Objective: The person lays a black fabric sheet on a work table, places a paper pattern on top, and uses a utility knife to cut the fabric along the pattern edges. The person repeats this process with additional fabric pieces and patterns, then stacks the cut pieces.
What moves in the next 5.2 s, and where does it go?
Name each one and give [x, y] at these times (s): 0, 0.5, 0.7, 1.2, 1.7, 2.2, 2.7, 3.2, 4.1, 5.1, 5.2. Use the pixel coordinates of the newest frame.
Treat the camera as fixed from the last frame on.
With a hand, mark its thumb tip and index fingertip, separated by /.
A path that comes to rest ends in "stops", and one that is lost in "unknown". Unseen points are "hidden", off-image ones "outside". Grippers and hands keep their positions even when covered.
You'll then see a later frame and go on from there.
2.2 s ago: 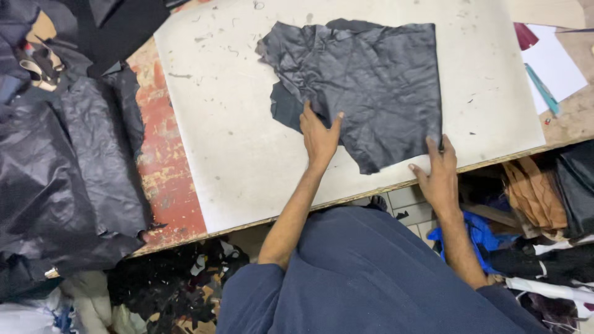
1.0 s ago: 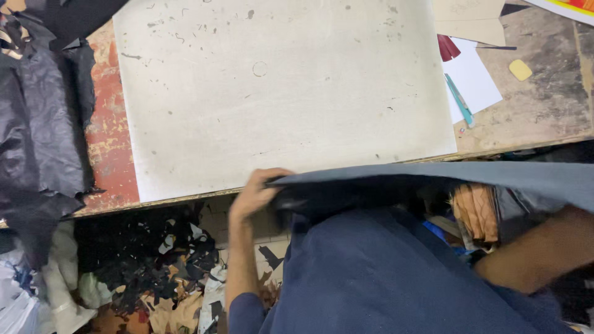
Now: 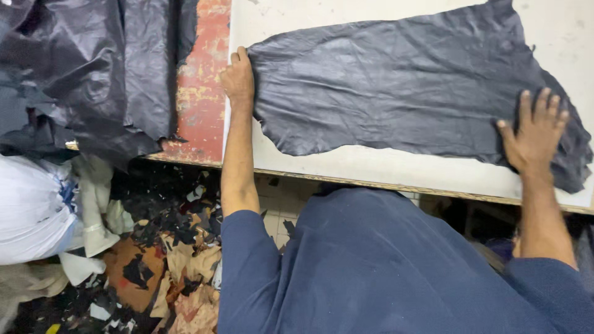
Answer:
large black leather sheet: [413, 93] [400, 90] [423, 95] stops
left hand: [246, 49]/[243, 48] [245, 61]/[244, 60] [247, 65]/[242, 67] [238, 71]/[233, 71] [237, 69]/[229, 66] [329, 101]/[323, 62] [293, 79]/[280, 43] [351, 82]/[326, 53] [281, 118]/[249, 118] [266, 140]/[265, 148] [265, 140]/[264, 149]
right hand: [498, 120]/[529, 90] [389, 83]/[431, 53] [284, 121]/[293, 80] [423, 77]/[441, 39] [478, 65]/[514, 38] [424, 129]/[440, 97] [543, 134]/[579, 115] [540, 126]/[571, 108] outside [393, 126]/[401, 102] [388, 120]/[395, 95]

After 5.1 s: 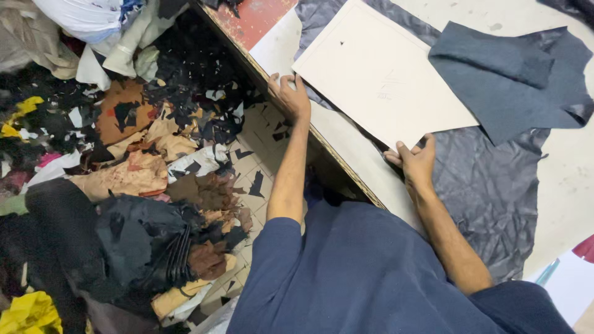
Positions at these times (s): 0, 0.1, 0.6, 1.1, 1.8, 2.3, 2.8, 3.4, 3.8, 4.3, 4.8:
cream paper pattern: [381, 76] [379, 73] [378, 64] [385, 63] [375, 41] [367, 16] [415, 81] [406, 79] [395, 84] stops
blue-grey leather offcut: [515, 82] [515, 82] [515, 82] [515, 82] [515, 82] [518, 68] [533, 91] [510, 56] [510, 56] [510, 56] [553, 80]
left hand: [299, 70]/[294, 76] [299, 70]/[293, 77] [302, 75]/[290, 68] [307, 87]/[309, 72] [319, 83]/[309, 67] [291, 38]/[307, 8] [384, 57]/[416, 37] [307, 85]/[310, 73] [305, 67]/[307, 55] [315, 73]/[315, 50] [319, 76]/[323, 51]
right hand: [401, 144]/[423, 133] [401, 136]/[424, 124] [415, 135]/[450, 112] [417, 145]/[447, 122] [374, 132]/[392, 130] [455, 100]/[466, 86] [525, 148]/[533, 144] [444, 164]/[478, 160] [439, 183]/[452, 171] [435, 173]/[450, 161] [484, 153]/[492, 148]

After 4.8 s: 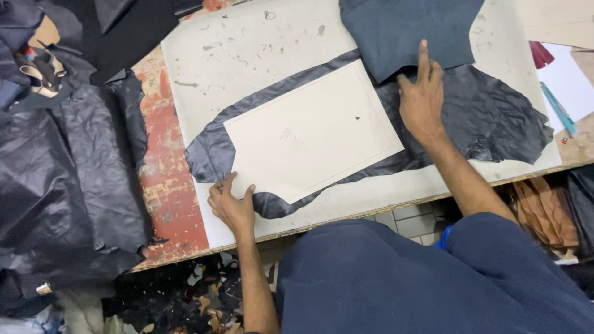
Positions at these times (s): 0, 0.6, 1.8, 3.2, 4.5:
left hand: [254, 189]/[233, 174] [246, 187]/[230, 171] [235, 193]/[221, 176] [234, 205]/[219, 186] [389, 183]/[388, 176]

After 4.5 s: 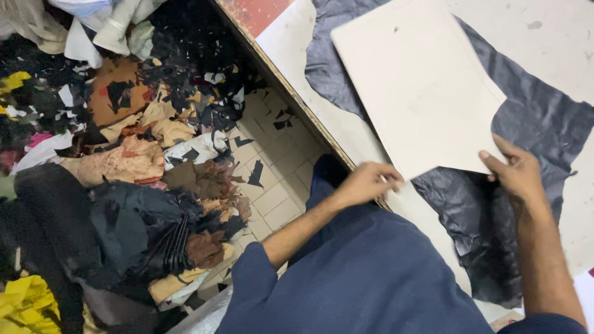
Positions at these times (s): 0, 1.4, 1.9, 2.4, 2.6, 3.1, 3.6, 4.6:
cream paper pattern: [418, 83] [399, 67] [399, 67] [400, 67] [402, 68] [403, 76] [478, 38] [419, 81]
left hand: [394, 181]/[400, 178] [304, 66]/[301, 49] [307, 65]/[314, 59] [306, 67]/[315, 57] [311, 63]/[316, 59] [400, 89]/[431, 38] outside [350, 68]/[335, 41]
right hand: [482, 151]/[489, 133] [492, 97]/[498, 84] [489, 99]/[496, 84] [486, 104]/[494, 88] [487, 106]/[499, 88] [492, 119]/[503, 107] [532, 137]/outside [449, 146]/[499, 129]

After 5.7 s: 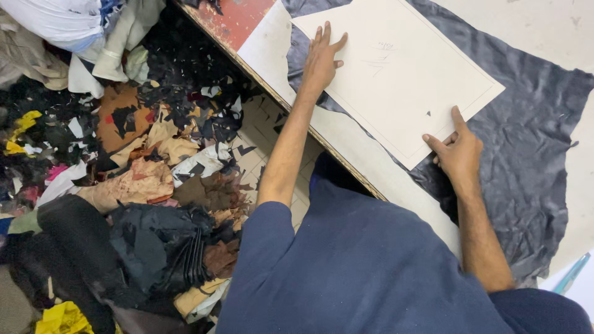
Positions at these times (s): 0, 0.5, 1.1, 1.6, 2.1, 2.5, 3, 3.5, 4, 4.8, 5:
cream paper pattern: [399, 72] [400, 75] [401, 75] [386, 75] [394, 78] [405, 78] [447, 115] [431, 21] [447, 90] [463, 120] [463, 120]
left hand: [345, 62]/[349, 27] [364, 87]/[369, 24] [365, 87]/[368, 24] [351, 92]/[355, 32] [342, 78]/[343, 30] [336, 50]/[337, 2] [381, 64]/[388, 47] [363, 64]/[358, 44] [474, 192]/[482, 172] [388, 108]/[378, 68] [385, 105]/[373, 68]
right hand: [426, 139]/[458, 110] [427, 136]/[456, 108] [421, 134]/[449, 114] [465, 233]/[515, 228] [488, 239]/[512, 237] [401, 172]/[424, 164] [462, 214]/[475, 206] [449, 223]/[461, 211] [503, 167]/[518, 157] [491, 197]/[511, 189] [480, 195]/[503, 187]

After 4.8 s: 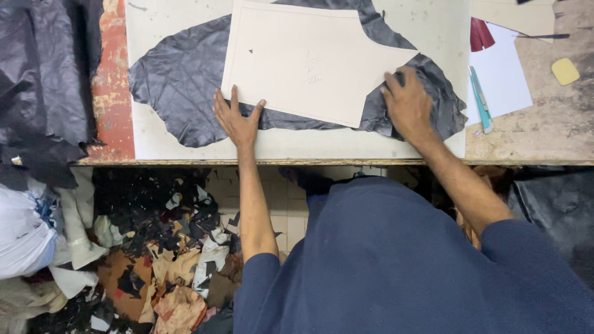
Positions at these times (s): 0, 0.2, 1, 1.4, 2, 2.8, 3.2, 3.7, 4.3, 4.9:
cream paper pattern: [304, 63] [305, 63] [304, 67] [297, 69] [297, 70] [292, 67] stops
left hand: [266, 101]/[233, 84] [263, 101]/[230, 87] [229, 105]/[220, 104] [229, 104]/[220, 101] [231, 108]/[223, 103] [281, 94]/[257, 61] [175, 86]/[155, 70] [183, 76]/[165, 61] [205, 78]/[201, 50] [179, 65]/[174, 58]
right hand: [385, 91]/[389, 73] [378, 97]/[384, 77] [370, 97]/[384, 70] [372, 97]/[386, 69] [373, 98]/[391, 69] [399, 99]/[345, 82] [417, 113]/[367, 93] [404, 112]/[358, 98] [375, 117]/[355, 109] [396, 113]/[357, 105]

